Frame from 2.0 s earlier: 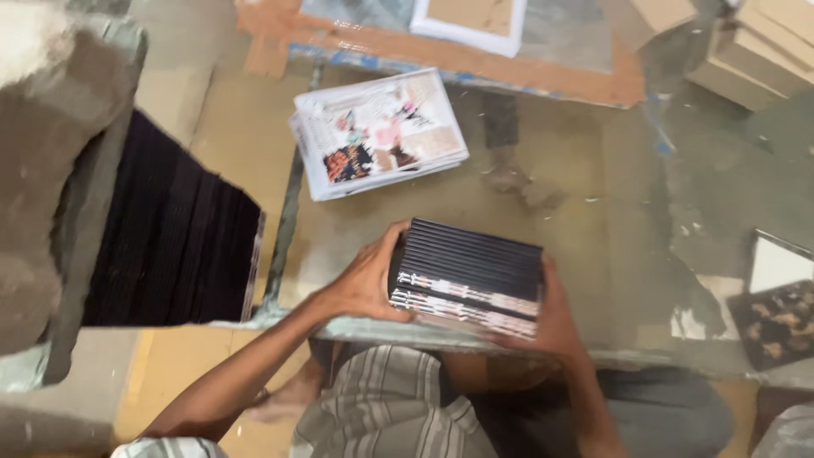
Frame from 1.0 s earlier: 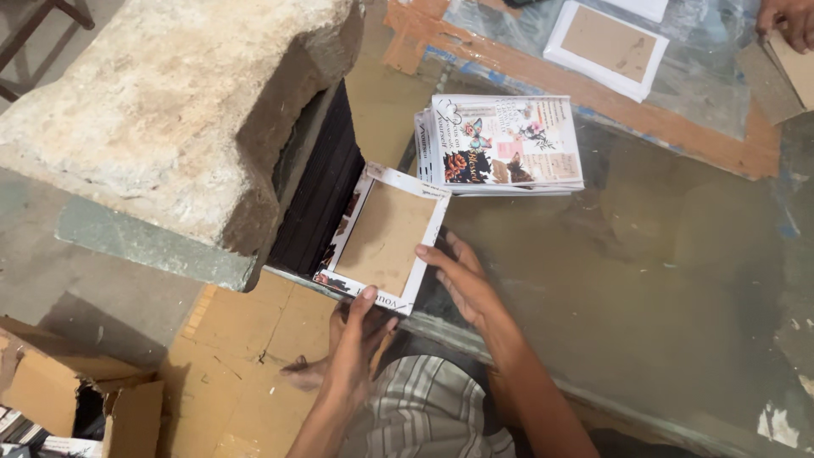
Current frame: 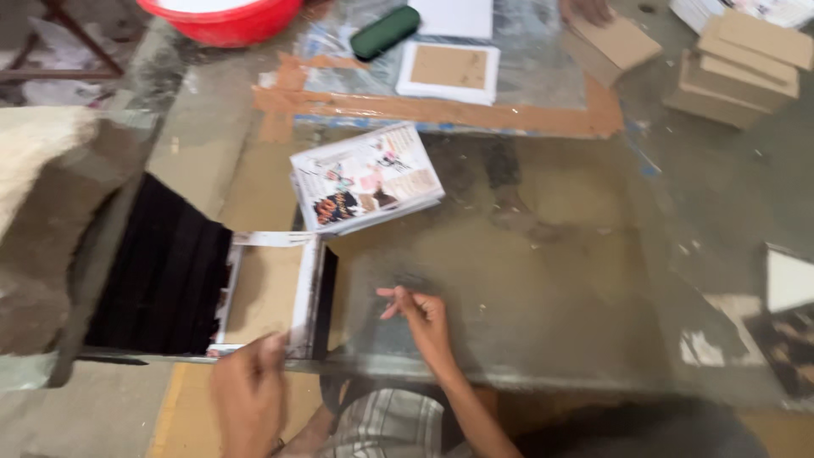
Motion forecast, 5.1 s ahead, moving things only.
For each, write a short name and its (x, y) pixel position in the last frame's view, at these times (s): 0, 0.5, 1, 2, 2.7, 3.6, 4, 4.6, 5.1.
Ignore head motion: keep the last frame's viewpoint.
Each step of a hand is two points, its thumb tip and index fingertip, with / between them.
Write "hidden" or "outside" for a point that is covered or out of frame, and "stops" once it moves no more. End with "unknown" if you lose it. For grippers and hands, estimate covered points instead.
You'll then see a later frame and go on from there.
board with butterfly collage cover paper: (366, 174) (338, 165) (333, 155) (473, 350) (484, 299) (480, 304) (479, 302) (491, 299) (502, 302)
left hand: (289, 329)/(288, 349) (417, 178)/(408, 176) (399, 135)/(393, 136) (459, 331)/(506, 282) (462, 266)/(465, 258) (457, 283)/(472, 273) (474, 290)/(473, 273) (480, 282)/(475, 245) (458, 296)/(469, 293)
right hand: (399, 289)/(385, 300) (486, 333)/(501, 314) (500, 342)/(494, 328) (500, 348)/(501, 336) (517, 283)/(518, 265) (490, 303)/(484, 280) (483, 312)/(522, 273) (465, 314)/(541, 277) (519, 337)/(518, 325)

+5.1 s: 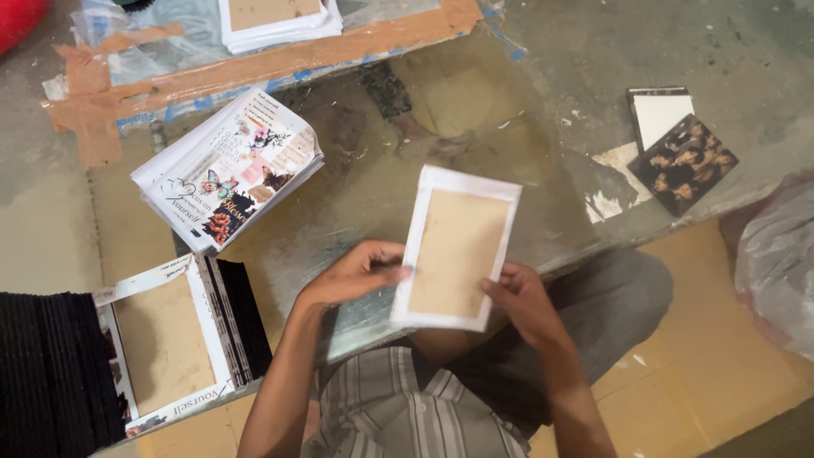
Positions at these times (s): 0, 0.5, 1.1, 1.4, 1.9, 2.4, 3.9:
board with butterfly collage cover paper: (457, 249) (449, 290) (461, 265) (457, 262) (456, 263) (450, 262) (475, 282)
left hand: (408, 268)/(420, 256) (425, 285)/(454, 262) (425, 265)/(448, 242) (424, 270)/(445, 251) (425, 263)/(440, 247) (419, 283)/(379, 236) (420, 214)/(448, 216)
right hand: (483, 278)/(479, 262) (484, 279)/(481, 259) (500, 245)/(485, 228) (457, 271)/(458, 230) (458, 277)/(505, 220) (455, 280)/(526, 216) (502, 235)/(485, 241)

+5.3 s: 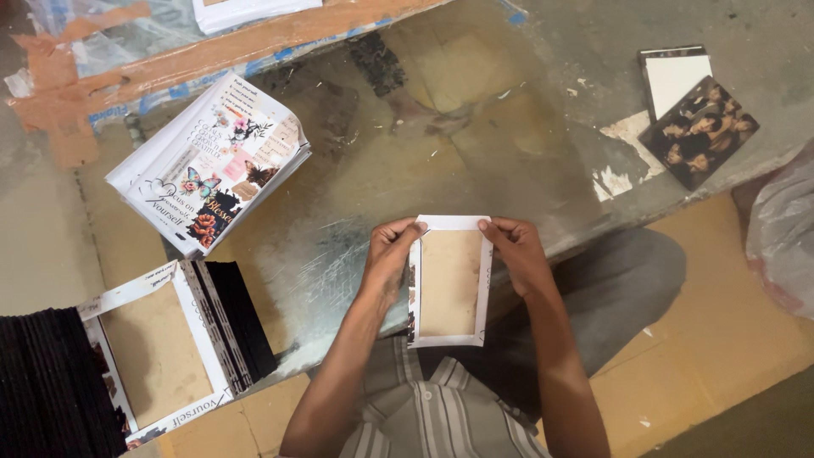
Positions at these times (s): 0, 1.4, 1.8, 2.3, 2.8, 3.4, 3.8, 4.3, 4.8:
board with butterfly collage cover paper: (450, 280) (439, 290) (438, 284) (438, 291) (434, 287) (489, 209) (453, 263) (449, 275) (448, 272)
left hand: (424, 224)/(434, 225) (429, 257)/(431, 225) (425, 204)/(434, 196) (489, 212)/(491, 177) (509, 202)/(521, 179) (445, 241)/(442, 241) (430, 236)/(444, 239) (423, 223)/(440, 236) (427, 220)/(434, 226)
right hand: (483, 223)/(474, 229) (448, 276)/(454, 224) (451, 275)/(454, 229) (450, 275)/(487, 242) (443, 279)/(514, 224) (504, 270)/(574, 237) (498, 266)/(491, 257) (507, 235)/(492, 242) (493, 233)/(490, 231)

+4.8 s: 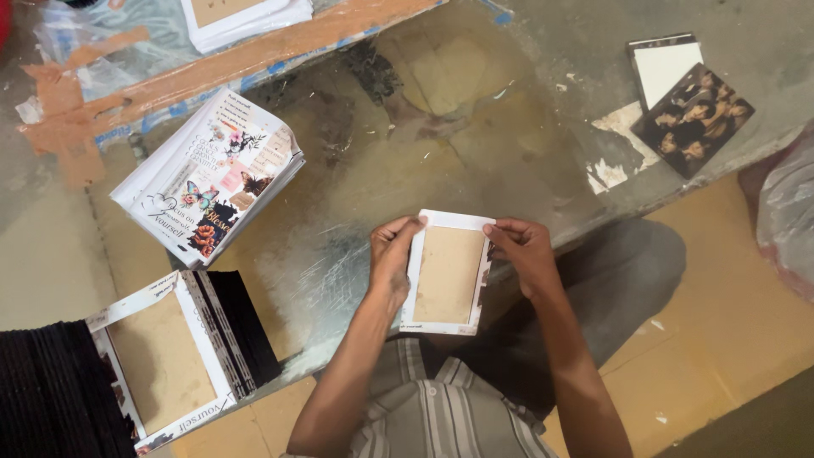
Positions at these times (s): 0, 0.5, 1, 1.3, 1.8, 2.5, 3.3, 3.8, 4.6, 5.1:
board with butterfly collage cover paper: (448, 272) (438, 296) (444, 299) (440, 297) (437, 293) (431, 288) (161, 336) (161, 356) stops
board with butterfly collage cover paper: (212, 176) (212, 176) (212, 176) (212, 176) (212, 176) (212, 176) (212, 176) (192, 178) (421, 292) (434, 263)
left hand: (422, 222)/(429, 228) (418, 251)/(423, 223) (428, 272)/(437, 247) (427, 255)/(431, 242) (475, 222)/(482, 202) (470, 212)/(458, 188) (191, 430)/(148, 390) (235, 222)/(205, 165) (413, 279)/(430, 253) (400, 246)/(420, 220)
right hand: (488, 231)/(485, 230) (471, 251)/(471, 242) (450, 290)/(453, 239) (448, 288)/(450, 245) (444, 285)/(452, 256) (436, 310)/(501, 238) (464, 231)/(442, 207) (437, 234)/(435, 198) (478, 271)/(458, 254) (468, 234)/(462, 216)

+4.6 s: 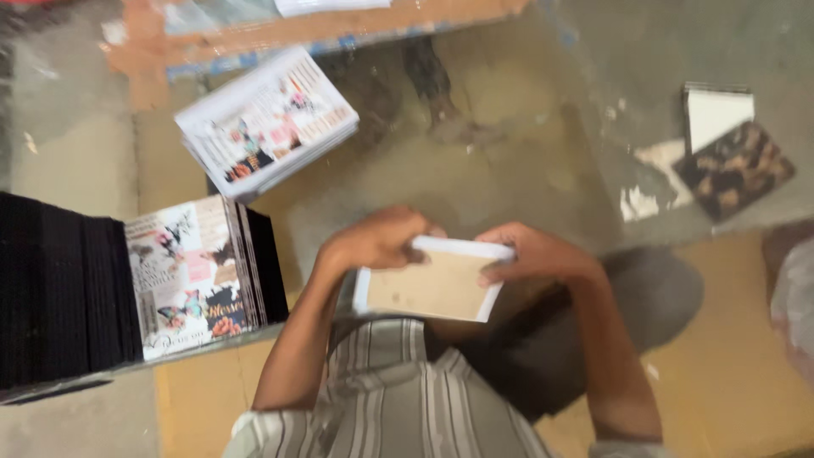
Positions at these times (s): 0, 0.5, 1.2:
board with butterfly collage cover paper: (430, 279) (445, 259) (447, 257)
left hand: (425, 263)/(445, 243) (417, 236)/(441, 217) (417, 245)/(435, 233)
right hand: (487, 270)/(471, 253) (484, 239)/(481, 221) (446, 270)/(468, 225)

